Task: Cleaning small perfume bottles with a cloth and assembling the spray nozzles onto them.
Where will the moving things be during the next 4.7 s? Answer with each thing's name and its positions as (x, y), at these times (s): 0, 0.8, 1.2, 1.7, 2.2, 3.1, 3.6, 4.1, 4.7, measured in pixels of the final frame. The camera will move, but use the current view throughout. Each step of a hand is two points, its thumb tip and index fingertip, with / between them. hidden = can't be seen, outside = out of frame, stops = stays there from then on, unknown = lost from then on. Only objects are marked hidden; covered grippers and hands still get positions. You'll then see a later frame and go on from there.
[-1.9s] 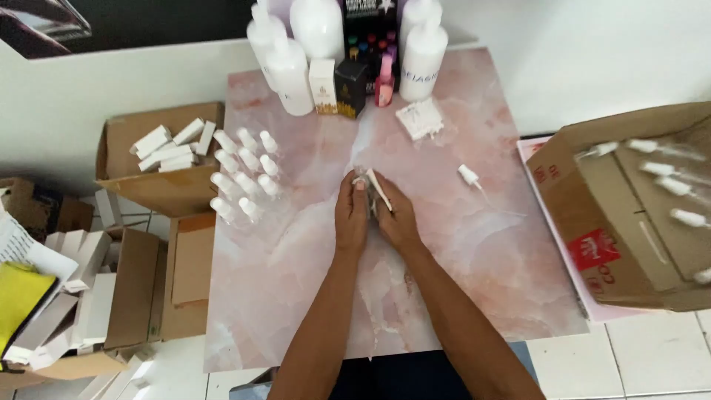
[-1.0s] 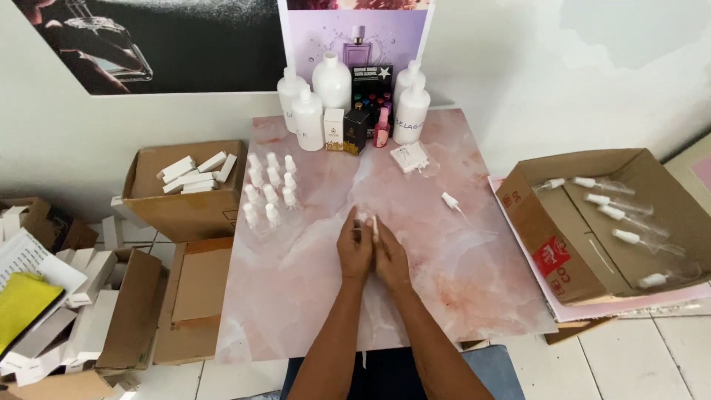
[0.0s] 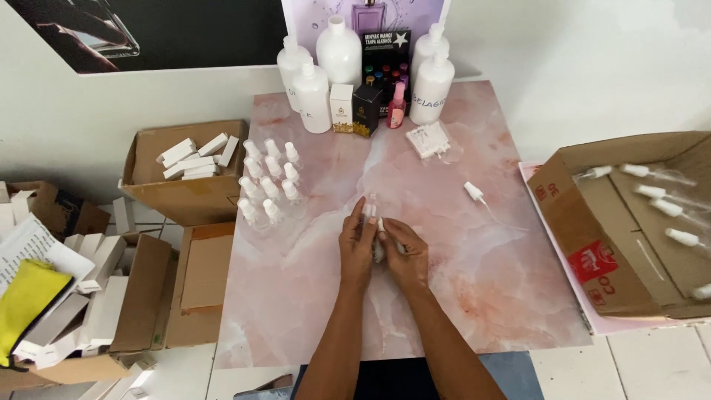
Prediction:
white cleaning cloth: (380, 231) (381, 232) (384, 228) (384, 224) (391, 211) (377, 217) (369, 222) (377, 221) (385, 215)
left hand: (373, 221)/(362, 198) (371, 220)/(367, 200) (367, 217)/(369, 199) (376, 221)/(364, 200) (372, 214)/(371, 195) (359, 214)/(363, 199) (357, 207)/(357, 192) (368, 213)/(374, 207) (377, 214)/(375, 214)
right hand: (378, 234)/(381, 222) (381, 231)/(381, 219) (383, 227)/(384, 217) (386, 221)/(383, 214) (390, 211)/(391, 203) (376, 219)/(377, 210) (368, 226)/(367, 218) (377, 223)/(377, 217) (386, 214)/(387, 207)

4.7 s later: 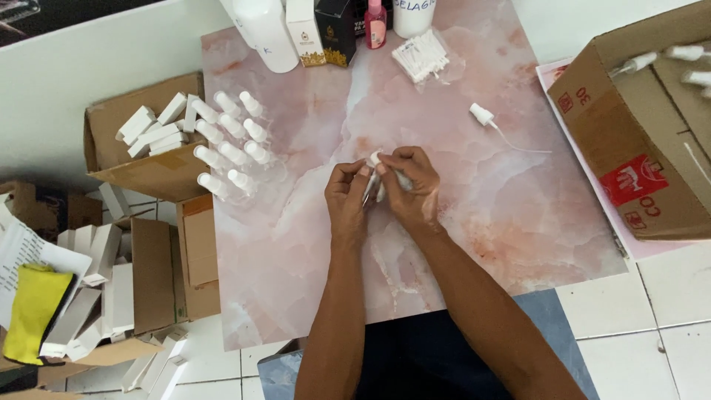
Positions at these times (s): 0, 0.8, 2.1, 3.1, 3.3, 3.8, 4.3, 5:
small clear perfume bottle: (371, 183) (365, 181) (380, 176) (386, 172) (369, 168) (359, 168) (382, 169) (373, 165)
white cleaning cloth: (378, 167) (372, 172) (389, 159) (404, 167) (391, 172) (400, 166) (412, 161) (378, 161)
left hand: (368, 167)/(366, 166) (363, 169)/(356, 150) (390, 182)/(373, 155) (392, 178)/(382, 162) (375, 171)/(373, 153) (367, 172)/(350, 156) (382, 173)/(374, 164) (356, 165)/(365, 151)
right hand: (379, 164)/(379, 156) (372, 175)/(370, 168) (392, 158)/(389, 150) (393, 154)/(390, 153) (382, 170)/(375, 156) (379, 169)/(389, 144) (389, 159)/(398, 147) (375, 174)/(375, 165)

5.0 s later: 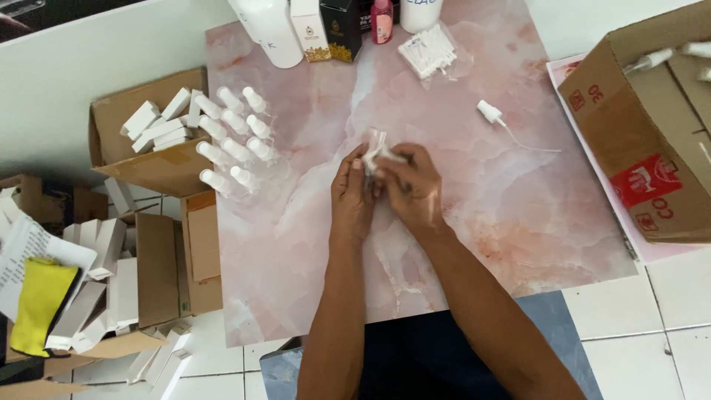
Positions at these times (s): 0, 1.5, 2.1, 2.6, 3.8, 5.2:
small clear perfume bottle: (374, 161) (383, 121) stops
white cleaning cloth: (380, 157) (437, 153) (441, 163) (451, 146) (434, 167) (447, 164)
white spray nozzle with tube: (491, 113) (491, 113) (456, 139) (429, 158) (427, 161) (435, 163)
left hand: (358, 160)/(367, 147) (399, 141)/(352, 114) (411, 169)/(410, 161) (449, 209)/(439, 189) (439, 170)/(427, 162) (439, 176)/(430, 163)
right hand: (377, 169)/(376, 160) (424, 153)/(430, 141) (434, 168)/(430, 158) (440, 139)/(441, 133) (429, 148)/(418, 157) (445, 147)/(431, 151)

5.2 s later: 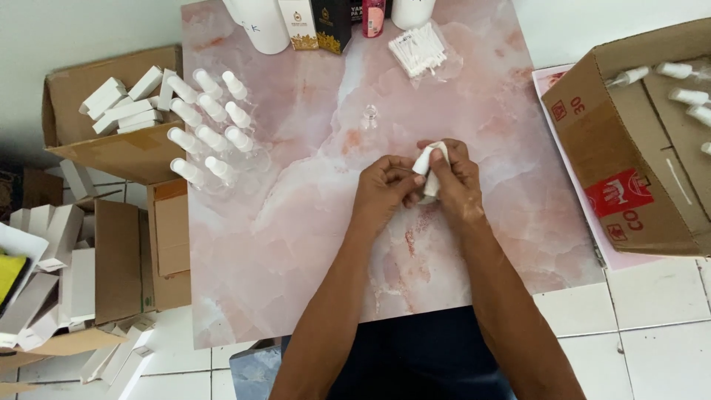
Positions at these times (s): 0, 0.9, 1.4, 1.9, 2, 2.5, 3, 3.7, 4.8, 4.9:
white cleaning cloth: (433, 167) (422, 157) (440, 173) (429, 174) (427, 175) (431, 162) (430, 174) (428, 171) stops
white spray nozzle with tube: (421, 164) (409, 156) (411, 156) (411, 173) (408, 172) (415, 163) (416, 176) hidden hidden hidden
left hand: (424, 178)/(415, 164) (410, 169)/(405, 153) (411, 169)/(408, 150) (418, 180)/(412, 157) (419, 181)/(413, 161) (419, 174)/(411, 159) (425, 184)/(419, 170) (425, 188)/(416, 172) (422, 179)/(415, 170) (419, 174)/(414, 166)
right hand: (432, 149)/(418, 152) (408, 155)/(414, 149) (443, 146)/(442, 144) (420, 156)/(419, 152) (420, 156)/(415, 154) (467, 141)/(422, 144) (417, 165)/(418, 158) (424, 154)/(423, 149) (426, 154)/(426, 147) (433, 149)/(428, 146)

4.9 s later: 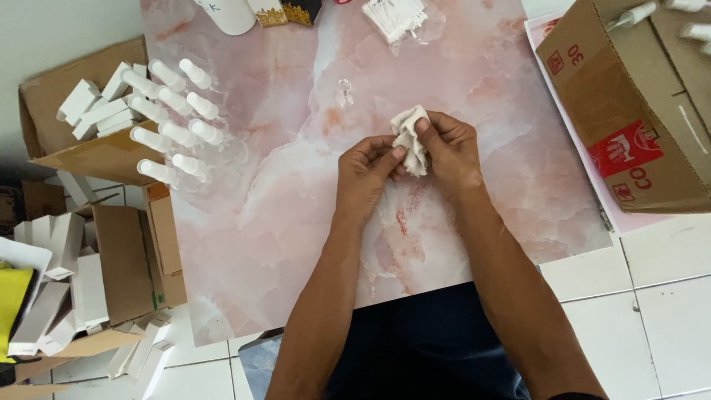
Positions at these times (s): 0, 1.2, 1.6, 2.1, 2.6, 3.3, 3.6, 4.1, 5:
white cleaning cloth: (411, 140) (411, 138) (409, 143) (417, 138) (413, 128) (426, 127) (415, 134) (428, 133) (403, 147)
white spray nozzle with tube: hidden (383, 130) (390, 139) (400, 150) (401, 142) (397, 142) (395, 148) (383, 153) (391, 141)
left hand: (403, 149)/(399, 141) (378, 137)/(379, 127) (400, 152)/(389, 132) (417, 160)/(405, 139) (392, 141)/(394, 133) (390, 148)/(394, 135) (393, 153)/(394, 141) (376, 151)/(380, 133) (393, 142)/(387, 134)
right hand: (416, 120)/(411, 117) (407, 130)/(400, 138) (402, 133)/(403, 149) (403, 131)/(400, 139) (419, 122)/(408, 117) (440, 115)/(428, 112) (401, 136)/(401, 127) (446, 113)/(437, 115) (417, 129)/(389, 128)

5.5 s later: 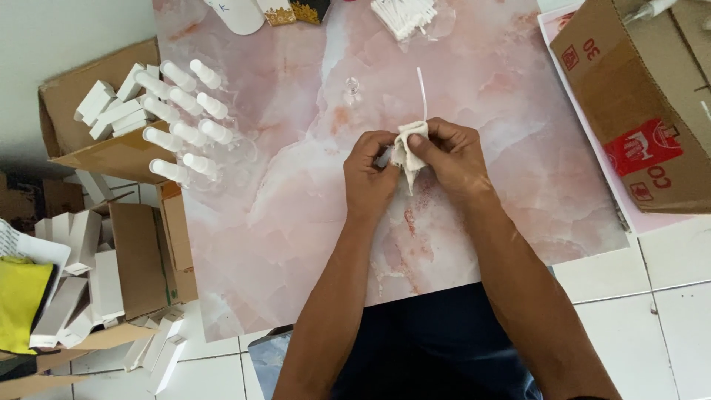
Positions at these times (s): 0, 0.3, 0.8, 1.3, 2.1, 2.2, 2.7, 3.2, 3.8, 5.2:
white cleaning cloth: (410, 150) (418, 141) (491, 104) (414, 147) (407, 151) (415, 150) (474, 115) (431, 105) stops
left hand: (403, 147)/(401, 141) (400, 147)/(401, 142) (388, 141)/(393, 139) (398, 154)/(405, 144) (395, 151)/(401, 143) (400, 155)/(407, 145) (390, 141)/(394, 140) (402, 147)/(397, 123) (401, 148)/(402, 141) (396, 141)/(408, 139)
right hand: (404, 139)/(402, 137) (421, 125)/(419, 130) (515, 97)/(509, 90) (411, 135)/(411, 138) (401, 141)/(403, 142) (408, 139)/(412, 142) (464, 101)/(468, 100) (408, 132)/(407, 127) (407, 136)/(411, 138) (411, 132)/(419, 138)

